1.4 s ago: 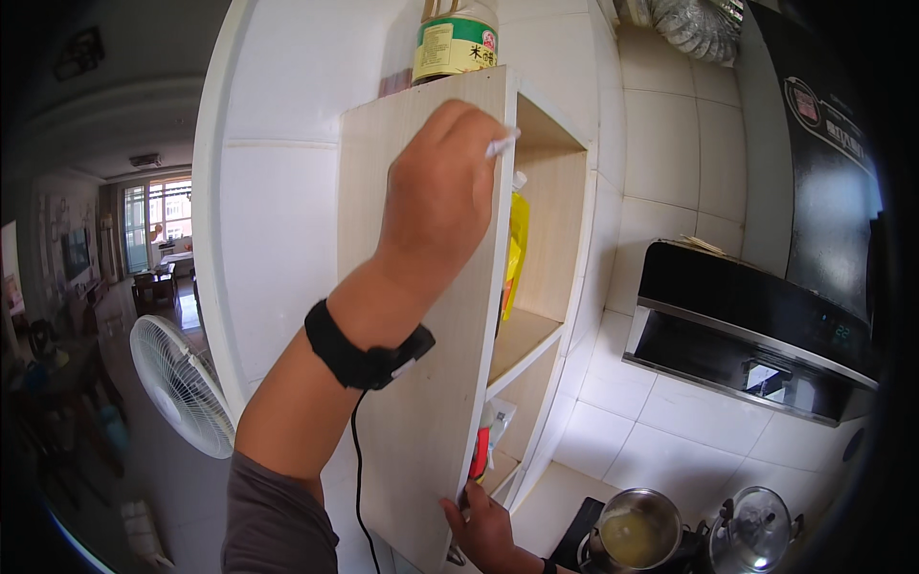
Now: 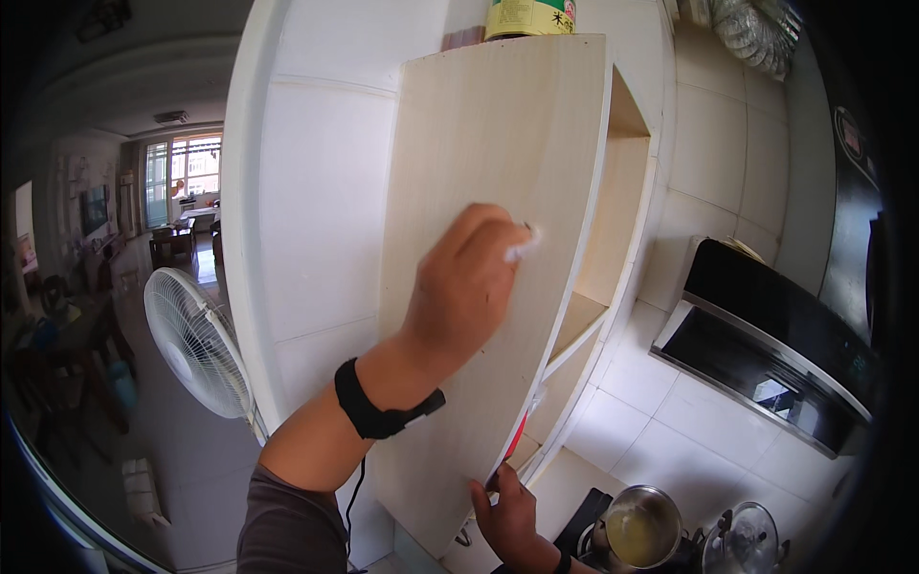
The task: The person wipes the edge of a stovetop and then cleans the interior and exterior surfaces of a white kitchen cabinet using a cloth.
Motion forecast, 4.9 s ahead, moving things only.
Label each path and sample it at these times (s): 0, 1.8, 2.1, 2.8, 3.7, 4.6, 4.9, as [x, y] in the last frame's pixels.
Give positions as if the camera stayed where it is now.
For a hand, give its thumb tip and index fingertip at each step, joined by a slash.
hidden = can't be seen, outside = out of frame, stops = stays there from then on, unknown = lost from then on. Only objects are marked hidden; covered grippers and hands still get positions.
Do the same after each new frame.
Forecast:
small crumpled white wipe: [521, 245] [447, 364] [423, 435] [454, 513] [449, 496] [449, 454] [452, 442]
left hand: [476, 222]/[490, 214] [432, 380]/[442, 371] [415, 437]/[421, 425] [434, 507]/[439, 498] [450, 501]/[446, 495] [443, 453]/[442, 449] [445, 447]/[442, 442]
right hand: [469, 487]/[489, 474] [469, 483]/[493, 463] [469, 489]/[495, 460] [471, 511]/[478, 509] [485, 478]/[507, 453] [489, 477]/[506, 462] [488, 476]/[504, 460]

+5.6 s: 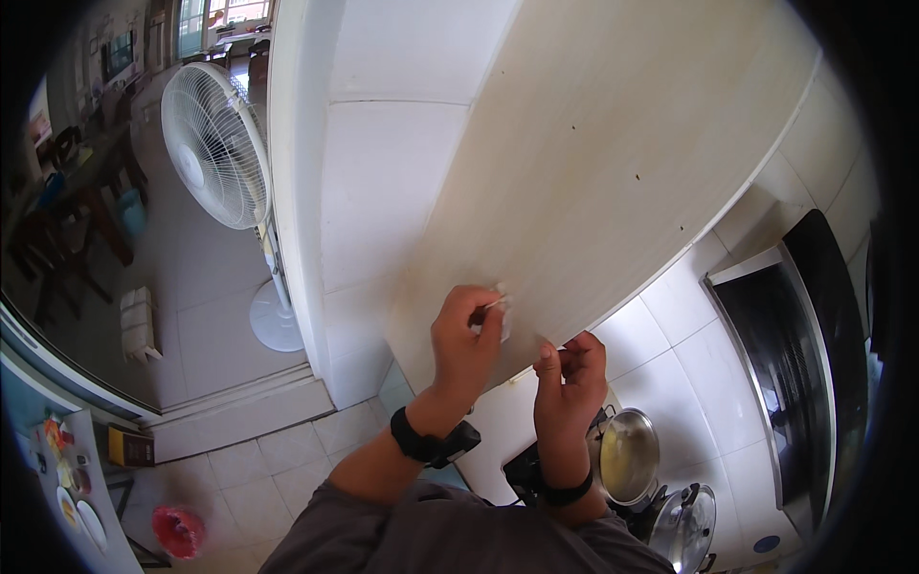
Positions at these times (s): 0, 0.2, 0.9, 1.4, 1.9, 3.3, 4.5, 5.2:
small crumpled white wipe: [501, 309] [518, 296] [513, 333] [537, 319] [510, 332] [521, 352] [513, 360] [509, 359]
left hand: [495, 307]/[495, 299] [511, 292]/[510, 285] [506, 331]/[506, 325] [527, 322]/[528, 317] [506, 338]/[507, 333] [510, 360]/[513, 355] [507, 361]/[507, 356] [500, 354]/[503, 351]

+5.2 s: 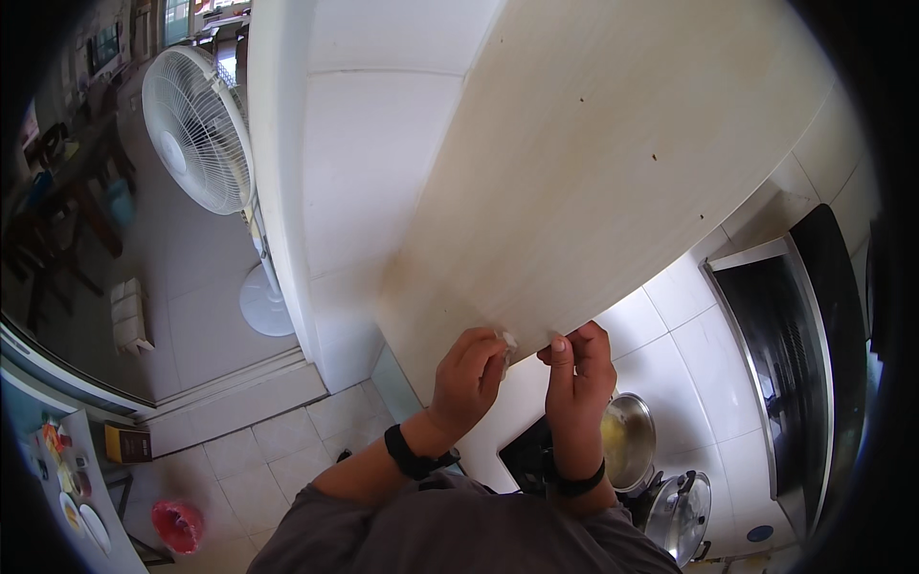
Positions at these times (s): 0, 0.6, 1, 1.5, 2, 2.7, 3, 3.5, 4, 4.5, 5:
small crumpled white wipe: [507, 346] [498, 311] [525, 339] [494, 316] [475, 345] [463, 358] [452, 368] [461, 362] [462, 364] [452, 363] [473, 359]
left hand: [497, 341]/[500, 337] [490, 313]/[494, 311] [510, 335]/[513, 334] [480, 312]/[481, 313] [469, 341]/[467, 341] [457, 350]/[455, 350] [447, 354]/[445, 355] [455, 359]/[451, 360] [454, 357]/[451, 358] [450, 349]/[446, 350] [460, 354]/[459, 355]
right hand: [556, 335]/[565, 321] [548, 335]/[563, 322] [552, 337]/[567, 323] [548, 335]/[562, 321] [539, 335]/[568, 310] stops

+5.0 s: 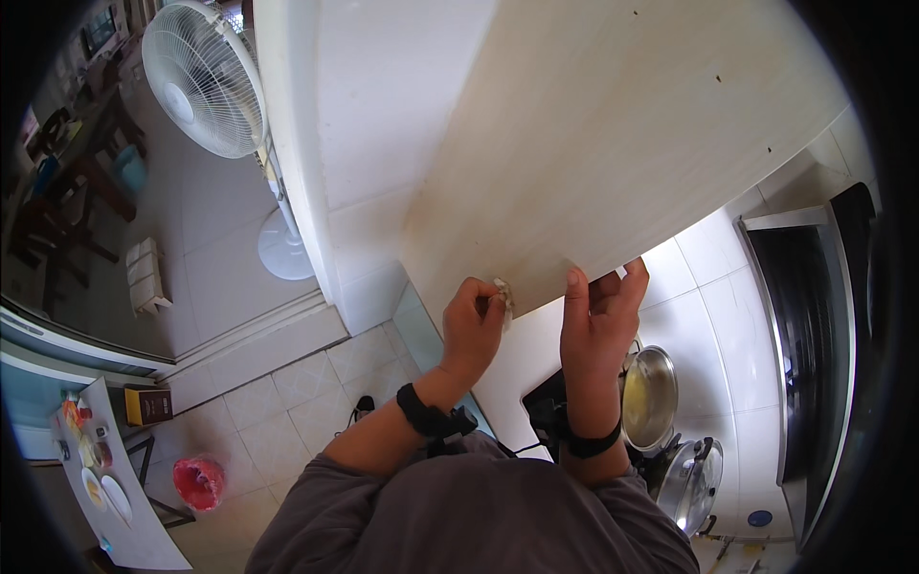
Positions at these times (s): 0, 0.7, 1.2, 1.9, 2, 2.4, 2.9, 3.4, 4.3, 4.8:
small crumpled white wipe: [504, 300] [461, 266] [471, 231] [470, 227] [489, 233] [467, 214] [477, 220] [469, 215] [451, 180] [446, 174]
left hand: [490, 294]/[488, 295] [452, 259]/[449, 261] [468, 217]/[466, 219] [463, 217]/[460, 221] [480, 225]/[478, 230] [459, 208]/[457, 212] [469, 209]/[466, 213] [465, 205]/[464, 209] [441, 175]/[442, 177] [436, 181]/[436, 183]

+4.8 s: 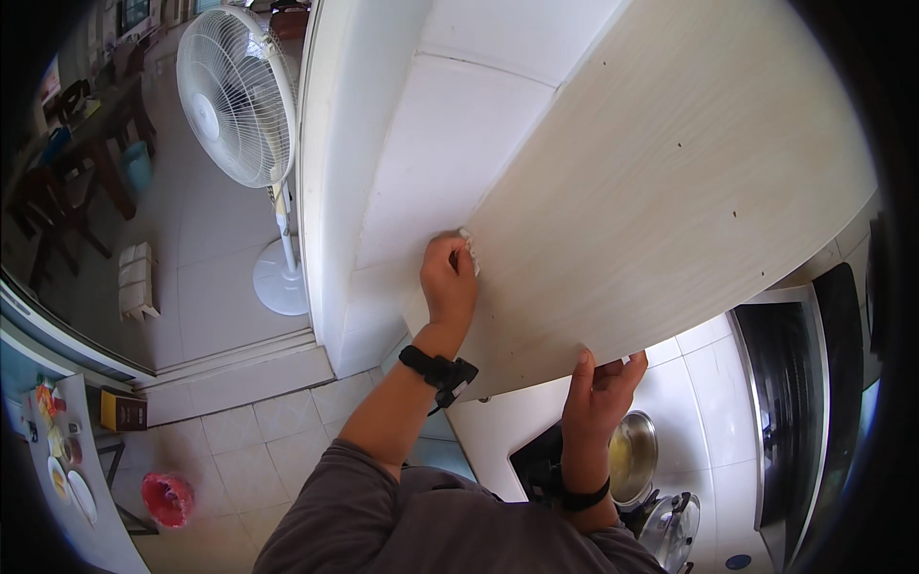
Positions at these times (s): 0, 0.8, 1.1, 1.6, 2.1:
small crumpled white wipe: [470, 248] [485, 256] [491, 285] [527, 248] [531, 213]
left hand: [459, 254]/[459, 256] [487, 285]/[487, 270] [490, 287]/[490, 271] [521, 243]/[526, 241] [531, 220]/[537, 218]

